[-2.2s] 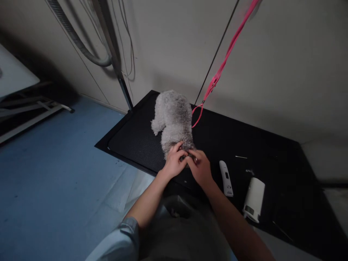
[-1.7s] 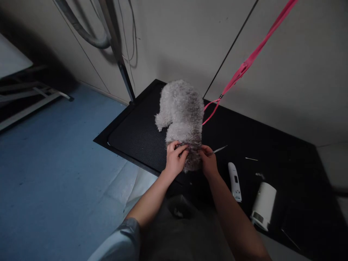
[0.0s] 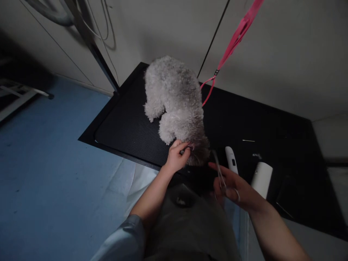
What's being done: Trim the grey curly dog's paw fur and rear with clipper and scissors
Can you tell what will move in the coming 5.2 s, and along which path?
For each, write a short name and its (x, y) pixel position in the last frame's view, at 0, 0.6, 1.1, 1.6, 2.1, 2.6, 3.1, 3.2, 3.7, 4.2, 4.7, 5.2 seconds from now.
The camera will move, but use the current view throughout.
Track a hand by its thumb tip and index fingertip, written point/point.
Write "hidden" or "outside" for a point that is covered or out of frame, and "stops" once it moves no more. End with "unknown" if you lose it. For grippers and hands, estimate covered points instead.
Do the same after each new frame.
steel scissor-style forceps: (220, 174) (209, 174) (207, 174) (214, 177) (215, 177) (220, 180) (252, 209) (274, 211) (234, 139) (237, 151) (246, 167) (244, 175)
grey curly dog: (178, 107) (179, 108) (180, 111) (181, 113) (181, 112) (180, 113) (189, 113) (193, 117) (191, 119) (195, 116) stops
left hand: (188, 147)/(192, 144) (190, 148)/(195, 144) (192, 149)/(196, 145) (194, 151)/(199, 146) (198, 152)/(202, 146) (203, 152)/(207, 147) (214, 139)/(220, 135) (218, 145)/(223, 140) (197, 149)/(200, 142) (215, 159)/(216, 150) (223, 163)/(223, 152) (222, 164)/(223, 153)
right hand: (222, 189)/(208, 164) (203, 184)/(200, 172) (201, 184)/(197, 172) (216, 183)/(206, 176) (220, 175)/(206, 176) (222, 183)/(211, 176) (266, 253)/(236, 200) (239, 218)/(239, 179) (214, 150)/(222, 142) (223, 163)/(226, 152) (275, 184)/(251, 166) (272, 194)/(249, 175)

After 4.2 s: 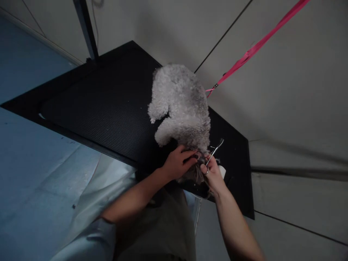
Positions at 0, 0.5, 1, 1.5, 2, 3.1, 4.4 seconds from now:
steel scissor-style forceps: (213, 154) (219, 167) (217, 173) (216, 172) (220, 174) (227, 176) (228, 179)
left hand: (195, 158)/(197, 151) (201, 163)/(203, 153) (201, 163)/(202, 154) (200, 164)/(202, 154) (196, 160)/(204, 153) (199, 160)/(206, 153) (201, 160)/(208, 153)
right hand: (201, 162)/(203, 154) (236, 181)/(223, 167) (234, 188)/(221, 173) (230, 185)/(217, 168) (236, 190)/(222, 170) (247, 196)/(228, 174) (248, 196)/(228, 176)

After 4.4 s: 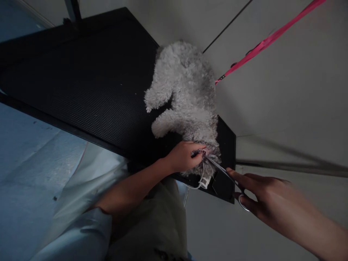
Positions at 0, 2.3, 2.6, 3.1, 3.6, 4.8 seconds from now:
steel scissor-style forceps: (224, 172) (189, 146) (188, 153) (207, 159) (208, 179) (206, 179)
grey curly dog: (188, 104) (186, 107) (185, 104) (184, 108) (188, 112) (187, 111)
left hand: (199, 154)/(206, 147) (56, 136)/(53, 110) (187, 137)/(188, 132) (183, 144)/(185, 137) (186, 150)/(186, 139) (181, 145)/(185, 140)
right hand: (242, 187)/(225, 169) (180, 151)/(191, 142) (175, 155)/(186, 146) (199, 158)/(200, 156) (218, 185)/(195, 178) (216, 189)/(192, 176)

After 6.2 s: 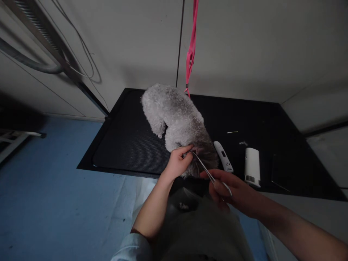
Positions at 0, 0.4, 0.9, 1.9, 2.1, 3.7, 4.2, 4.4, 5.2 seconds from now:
steel scissor-style forceps: (209, 174) (213, 174) (217, 175) (220, 175) (218, 169) (250, 185) (238, 171) (236, 167) (231, 160)
grey curly dog: (180, 125) (181, 125) (181, 123) (179, 119) (179, 118) (178, 139) (181, 142) (181, 140) (186, 140)
left hand: (191, 152)/(197, 146) (194, 151)/(200, 147) (199, 151)/(205, 147) (206, 149)/(208, 141) (206, 150)/(209, 141) (182, 157)/(184, 162) (190, 173)/(189, 153) (178, 158)/(182, 152) (196, 159)/(195, 152)
right hand: (208, 181)/(201, 176) (211, 182)/(205, 177) (221, 180)/(211, 178) (226, 175)/(214, 173) (226, 164)/(210, 171) (217, 204)/(231, 205) (194, 170)/(195, 153) (192, 168)/(194, 151) (228, 174)/(221, 163)

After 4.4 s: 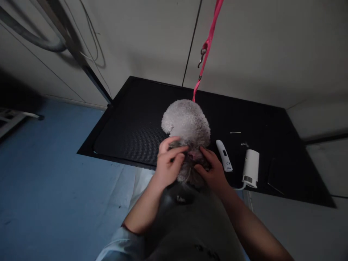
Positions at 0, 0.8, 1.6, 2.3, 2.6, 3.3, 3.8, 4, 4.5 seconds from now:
steel scissor-style forceps: (243, 166) (234, 160) (223, 176) (224, 174) (228, 176) (219, 176) (222, 174) (219, 176) (223, 177)
left hand: (183, 152)/(187, 146) (199, 155)/(199, 148) (201, 159)/(201, 149) (198, 157)/(199, 150) (198, 158)/(199, 149) (199, 158)/(200, 150) (200, 159)/(200, 149) stops
right hand: (195, 164)/(198, 147) (231, 173)/(224, 162) (234, 178)/(215, 178) (238, 179)/(217, 176) (239, 180)/(221, 182) (223, 177)/(210, 180) (225, 177)/(211, 175) (224, 174)/(210, 180) (228, 178)/(213, 181)

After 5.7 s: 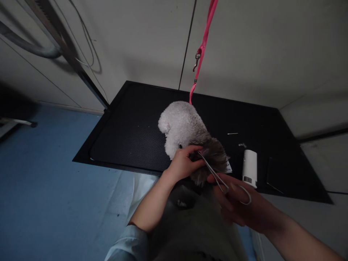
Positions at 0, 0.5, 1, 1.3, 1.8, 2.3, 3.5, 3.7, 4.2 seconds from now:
steel scissor-style forceps: (217, 177) (222, 178) (221, 175) (222, 176) (221, 194) (216, 191) hidden hidden hidden
grey curly dog: (189, 136) (188, 137) (188, 137) (188, 136) (189, 131) (189, 131) (181, 133) stops
left hand: (205, 161)/(203, 148) (206, 161)/(203, 148) (206, 161)/(203, 149) (206, 161)/(203, 149) (184, 172)/(188, 165) (158, 144)/(155, 139) (173, 163)/(174, 158) (165, 164)/(163, 157) (175, 164)/(172, 159)
right hand: (226, 181)/(210, 182) (235, 178)/(213, 183) (233, 174)/(212, 181) (235, 180)/(215, 179) (250, 208)/(208, 203) (215, 211)/(208, 194) (190, 159)/(189, 153) (182, 162)/(183, 157) (179, 161)/(184, 155)

